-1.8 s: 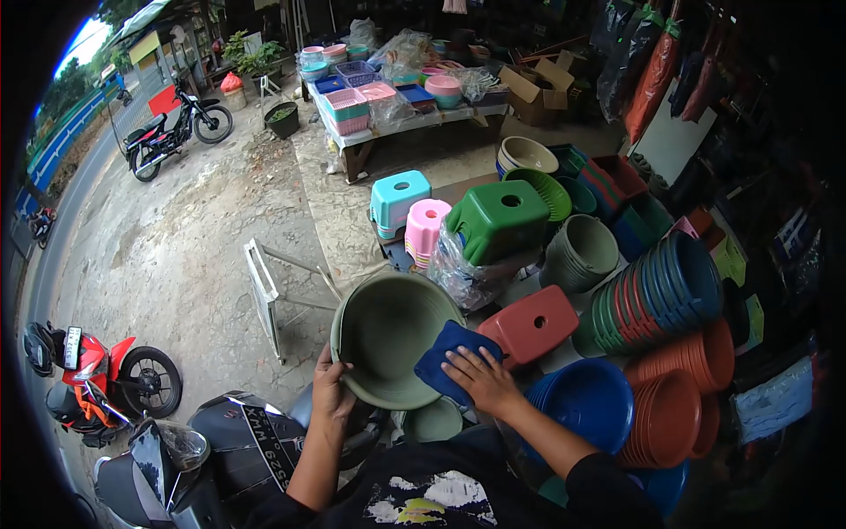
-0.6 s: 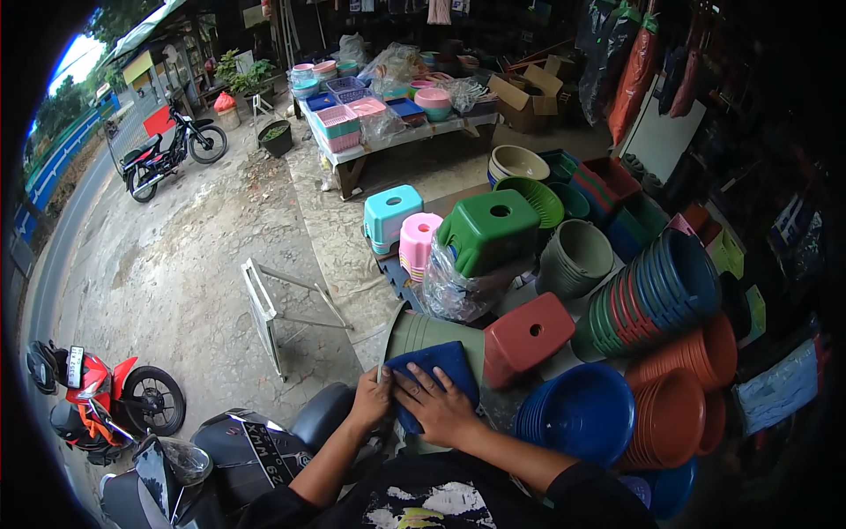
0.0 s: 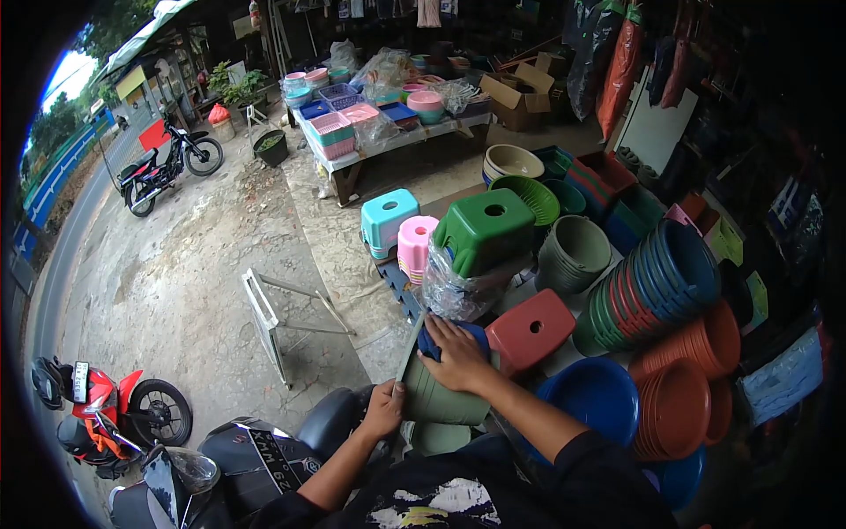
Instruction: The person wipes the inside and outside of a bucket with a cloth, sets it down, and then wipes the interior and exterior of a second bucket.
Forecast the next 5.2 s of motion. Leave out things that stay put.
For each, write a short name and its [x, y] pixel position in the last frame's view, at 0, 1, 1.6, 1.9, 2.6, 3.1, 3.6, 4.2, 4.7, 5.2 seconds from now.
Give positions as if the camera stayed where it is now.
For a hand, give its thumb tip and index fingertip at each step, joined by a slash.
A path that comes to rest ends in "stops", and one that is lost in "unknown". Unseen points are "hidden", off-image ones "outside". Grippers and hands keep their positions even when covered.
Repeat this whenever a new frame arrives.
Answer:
blue cloth: [449, 340] [479, 342] [469, 371] [503, 350] [503, 365] [537, 348] [604, 326] [623, 256] [596, 270] [588, 271]
grey-green plastic bucket: [446, 377] [436, 392] [426, 368] [427, 374] [431, 356] [484, 388] [530, 313] [585, 220] [583, 243] [579, 246]
left hand: [403, 381]/[405, 397] [370, 382]/[388, 378] [389, 364]/[402, 363] [376, 371]/[396, 371] [413, 381]/[406, 382] [450, 433]/[470, 428] [498, 350]/[492, 340] [579, 224]/[561, 212] [574, 238]/[559, 229] [575, 246]/[558, 233]
right hand: [421, 359]/[431, 316] [492, 332]/[469, 336] [443, 405]/[447, 365] [503, 356]/[500, 341] [531, 356]/[514, 349] [528, 354]/[531, 345] [592, 324]/[599, 321] [619, 267]/[636, 238] [600, 283]/[602, 253] [592, 281]/[595, 255]

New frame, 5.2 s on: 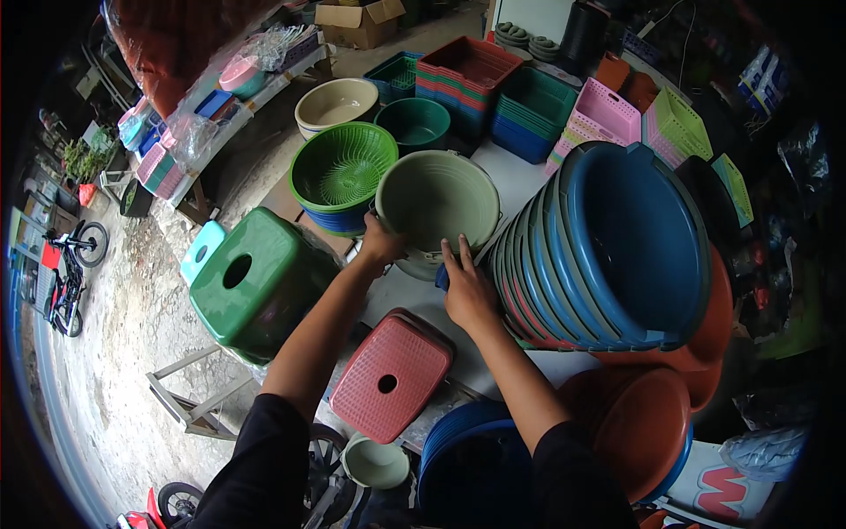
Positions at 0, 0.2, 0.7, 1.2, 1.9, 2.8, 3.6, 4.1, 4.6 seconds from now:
blue cloth: [443, 276] [442, 279] [440, 286] [444, 314] [351, 484] [402, 461] [395, 468] [337, 493] [308, 490]
grey-green plastic bucket: [375, 463] [375, 463] [375, 463] [375, 463] [375, 463] [373, 461] [368, 470] [313, 502] [276, 514]
left hand: [413, 234]/[384, 215] [411, 245]/[377, 218] [415, 246]/[373, 216] [402, 277]/[378, 248] [328, 494]/[312, 480] [359, 478]/[347, 473] [351, 486]/[344, 480] [297, 521]/[284, 505] [264, 526]/[247, 510]
right hand: [457, 290]/[448, 243] [454, 290]/[448, 247] [452, 299]/[453, 254] [445, 311]/[452, 264] [345, 485]/[354, 473] [398, 454]/[405, 442] [393, 460]/[401, 449] [337, 494]/[340, 485] [316, 510]/[304, 495]

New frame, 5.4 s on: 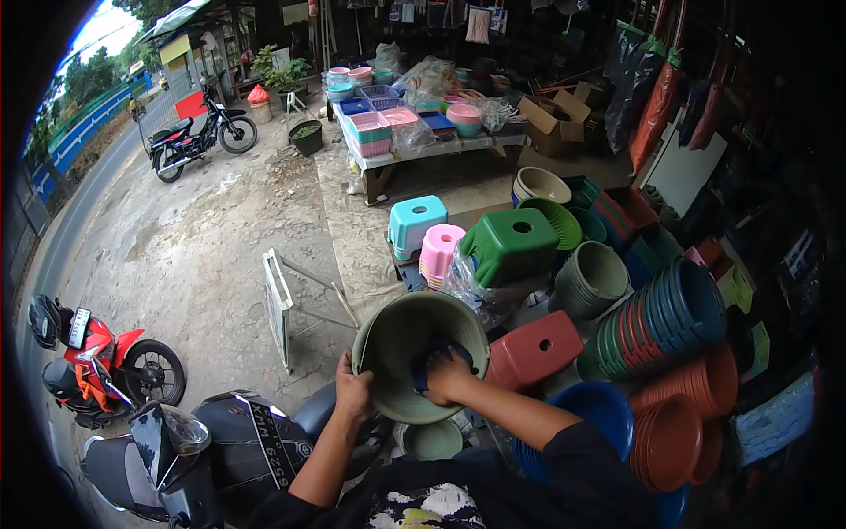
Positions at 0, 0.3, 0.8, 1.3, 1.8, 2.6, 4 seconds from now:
blue cloth: [439, 364] [400, 376] [409, 372] [480, 360] [407, 347] [530, 337] [446, 435]
grey-green plastic bucket: [420, 357] [441, 367] [452, 372] [436, 363] [463, 371] [440, 370] [411, 316]
left hand: [373, 378]/[366, 352] [392, 372]/[385, 367] [396, 371]/[394, 366] [394, 387]/[386, 362] [389, 364]/[407, 358] [390, 385]/[387, 357] [388, 344]/[372, 333]
right hand: [423, 392]/[431, 364] [390, 369]/[384, 380] [406, 381]/[392, 376] [471, 389]/[474, 351] [398, 380]/[407, 336] [539, 350]/[550, 329] [463, 437]/[440, 413]

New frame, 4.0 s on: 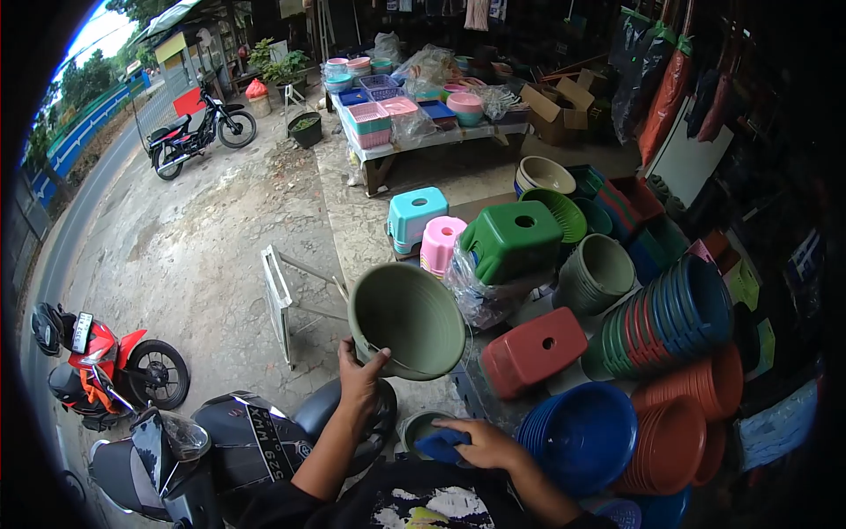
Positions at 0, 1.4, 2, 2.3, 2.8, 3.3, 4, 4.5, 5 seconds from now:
blue cloth: [443, 443] [490, 361] [474, 377] [483, 362] [444, 387] [485, 344] [450, 384] [529, 347] [515, 357]
grey-green plastic bucket: [406, 321] [429, 371] [423, 386] [418, 378] [450, 369] [462, 399] [430, 336] [483, 392] [496, 351]
left hand: [382, 351]/[366, 338] [380, 390]/[373, 367] [445, 454]/[444, 420] [424, 431]/[428, 412] [408, 384]/[418, 378] [417, 421]/[418, 416] [365, 340]/[394, 340] [423, 384]/[432, 382] [470, 362]/[472, 364]
right hand: [460, 446]/[437, 421] [488, 373]/[493, 358] [477, 383]/[476, 372] [494, 368]/[488, 362] [427, 433]/[424, 386] [481, 355]/[485, 357] [408, 422]/[423, 377] [544, 347]/[523, 351] [498, 406]/[494, 356]

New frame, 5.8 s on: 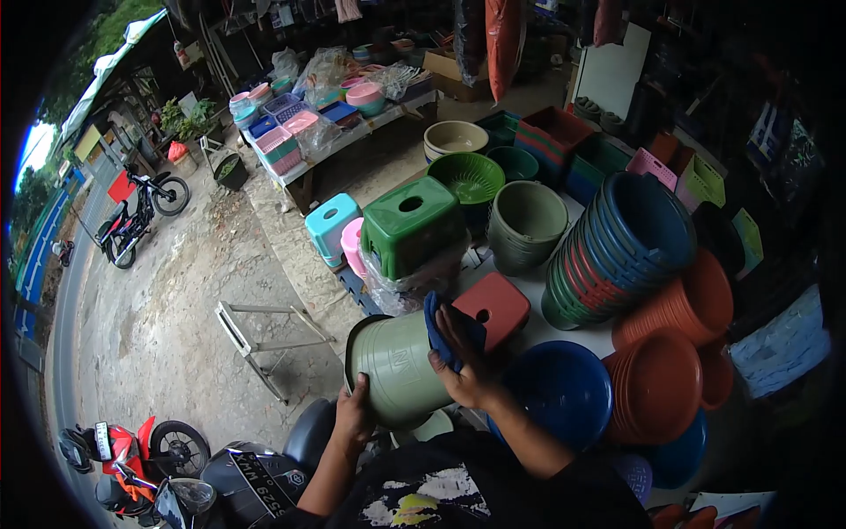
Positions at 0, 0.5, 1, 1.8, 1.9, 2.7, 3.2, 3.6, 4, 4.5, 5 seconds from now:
blue cloth: [451, 331] [474, 356] [492, 361] [554, 278] [576, 246] [545, 228] [535, 241] [535, 243] [530, 246] [534, 257] [425, 373]
grey-green plastic bucket: [403, 368] [409, 357] [420, 365] [506, 224] [513, 209] [536, 195] [530, 209] [531, 209] [530, 213] stops
left hand: [362, 375]/[374, 370] [383, 388]/[380, 390] [389, 422]/[406, 416] [472, 249]/[451, 229] [479, 232]/[463, 214] [513, 200]/[504, 191] [506, 219]/[491, 205] [508, 215]/[492, 193] [509, 215]/[493, 193] [505, 239]/[491, 222] [408, 375]/[410, 371]
right hand: [435, 350]/[447, 312] [490, 350]/[471, 347] [476, 357]/[480, 352] [561, 260]/[565, 255] [571, 250]/[585, 238] [547, 238]/[551, 210] [538, 250]/[542, 228] [537, 248]/[540, 231] [531, 249]/[536, 235] [532, 269]/[536, 253] [432, 374]/[429, 363]

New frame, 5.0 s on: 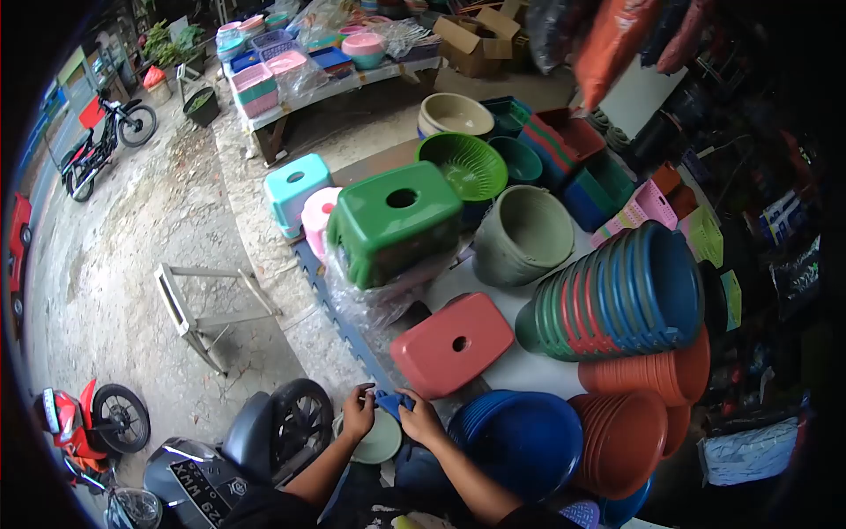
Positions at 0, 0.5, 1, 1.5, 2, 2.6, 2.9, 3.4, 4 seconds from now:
blue cloth: [393, 402] [388, 440] [391, 424] [387, 422] [391, 424] [384, 421] [375, 428] [320, 436] [316, 416]
grey-green plastic bucket: [371, 435] [371, 435] [369, 428] [367, 429] [367, 428] [364, 430] [351, 436] [297, 444] [286, 447]
left hand: [370, 393]/[372, 387] [330, 449]/[323, 440] [356, 451]/[341, 447] [356, 453]/[344, 453] [353, 449]/[342, 449] [351, 451]/[340, 449] [332, 453]/[324, 449] [273, 458]/[263, 452] [251, 468]/[236, 441]
right hand: [401, 405]/[398, 389] [389, 431]/[393, 420] [391, 418]/[394, 404] [388, 413]/[393, 404] [392, 416]/[400, 407] [386, 414]/[396, 408] [377, 421]/[386, 413] [321, 432]/[323, 422] [322, 445]/[315, 428]

